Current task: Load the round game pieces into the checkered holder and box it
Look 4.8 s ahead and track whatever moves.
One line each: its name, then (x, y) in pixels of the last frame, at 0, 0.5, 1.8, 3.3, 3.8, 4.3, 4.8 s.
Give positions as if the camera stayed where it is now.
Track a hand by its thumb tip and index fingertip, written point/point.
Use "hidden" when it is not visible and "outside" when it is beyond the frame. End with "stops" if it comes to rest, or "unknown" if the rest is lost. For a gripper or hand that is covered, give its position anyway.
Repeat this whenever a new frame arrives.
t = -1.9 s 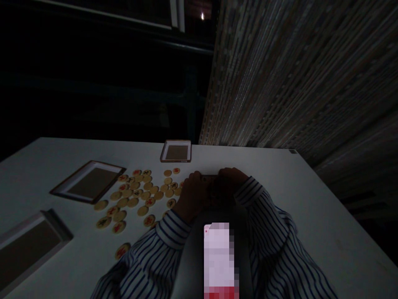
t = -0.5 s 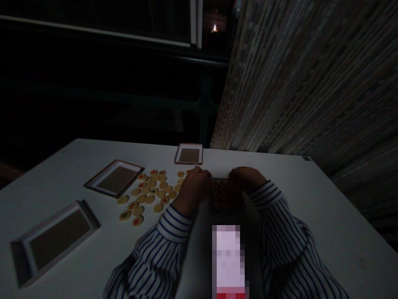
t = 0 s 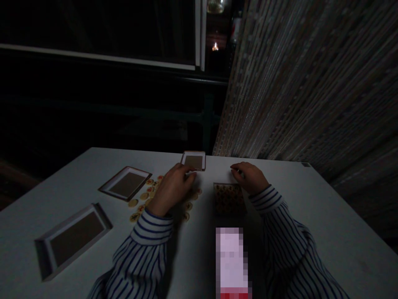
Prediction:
round wooden game piece with red character: hidden hidden hidden (158, 174) (165, 167) (171, 169) (183, 171)
left hand: (194, 174)/(194, 171) (153, 165)/(153, 160) (149, 181)/(155, 179) (148, 175)/(157, 170) (158, 165)/(165, 164) (169, 167)/(175, 165) (182, 170)/(187, 168)
right hand: (233, 171)/(231, 168) (223, 169)/(220, 167) (158, 179)/(161, 178) (157, 175)/(162, 173) (164, 170)/(167, 166) (171, 173)/(173, 167) (184, 177)/(183, 171)

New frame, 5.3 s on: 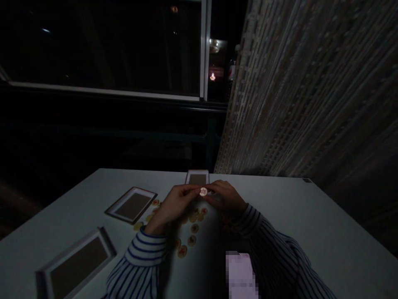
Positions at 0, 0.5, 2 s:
round wooden game piece with red character: (203, 192) (214, 190) (219, 192)
left hand: (202, 190)/(206, 188) (213, 189)/(214, 186) (219, 189)/(219, 191)
right hand: (204, 198)/(202, 190) (215, 196)/(211, 188) (220, 197)/(217, 194)

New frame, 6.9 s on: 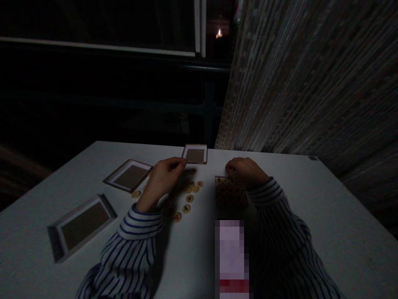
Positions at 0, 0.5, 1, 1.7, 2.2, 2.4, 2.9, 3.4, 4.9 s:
round wooden game piece with dark character: hidden hidden hidden hidden hidden (182, 171) (174, 170) (167, 177) hidden
left hand: (186, 163)/(188, 161) (147, 168)/(151, 166) (149, 180)/(154, 178) (152, 185)/(157, 183) (155, 183)/(160, 181) (156, 183)/(160, 180) (162, 183)/(163, 177) (166, 183)/(165, 174) (131, 180)/(135, 176)
right hand: (229, 170)/(228, 171) (225, 173)/(223, 173) (215, 174)/(215, 175) (186, 173)/(188, 171) (185, 175)/(188, 174) (184, 172)/(188, 174) (173, 169)/(174, 168) (165, 176)/(167, 176) (178, 174)/(180, 171)

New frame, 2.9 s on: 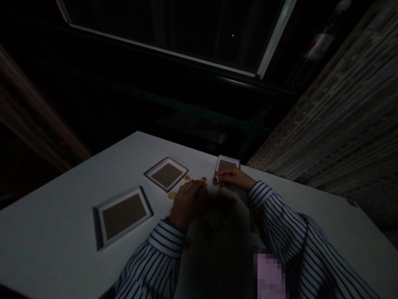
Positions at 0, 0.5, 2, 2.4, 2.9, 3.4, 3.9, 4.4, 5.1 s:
round wooden game piece with red character: hidden hidden hidden hidden hidden hidden (201, 175) (200, 165) (200, 166)
left hand: (205, 191)/(206, 184) (209, 192)/(210, 183) (178, 180)/(178, 175) (190, 177)/(191, 174) (197, 180)/(200, 178) (201, 183)/(201, 184) (204, 175)/(204, 176) (201, 166)/(201, 163) (202, 167)/(202, 164)

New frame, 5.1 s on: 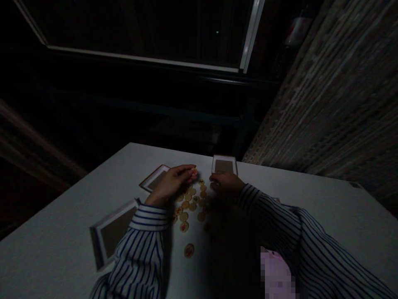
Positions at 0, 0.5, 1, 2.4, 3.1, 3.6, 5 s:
round wooden game piece with red character: (193, 170) (196, 174) (202, 175) (224, 181) (239, 191) (246, 193) (274, 183)
left hand: (195, 171)/(196, 167) (197, 172)/(199, 169) (201, 172)/(203, 171) (223, 180)/(225, 176) (241, 190)/(240, 188) (249, 193)/(246, 190) (276, 182)/(271, 180)
right hand: (213, 185)/(209, 181) (210, 181)/(206, 176) (204, 179)/(201, 174) (227, 187)/(221, 178) (243, 198)/(236, 190) (256, 195)/(249, 191) (280, 188)/(272, 183)

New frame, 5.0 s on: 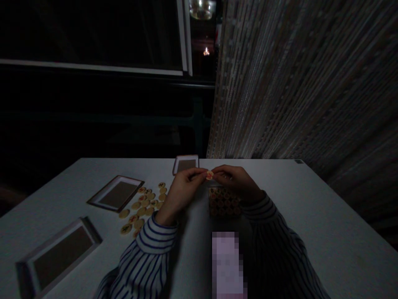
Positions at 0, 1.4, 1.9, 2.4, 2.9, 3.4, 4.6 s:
left hand: (208, 173)/(209, 172) (208, 173)/(207, 171) (209, 174)/(207, 175) (209, 172)/(209, 173) (209, 175)/(209, 175) (203, 175)/(203, 174) (202, 178)/(204, 178)
right hand: (213, 178)/(210, 175) (212, 177)/(208, 173) (211, 179)/(207, 176) (209, 180)/(206, 175) (208, 183)/(206, 177) (213, 183)/(212, 181) (212, 189)/(216, 189)

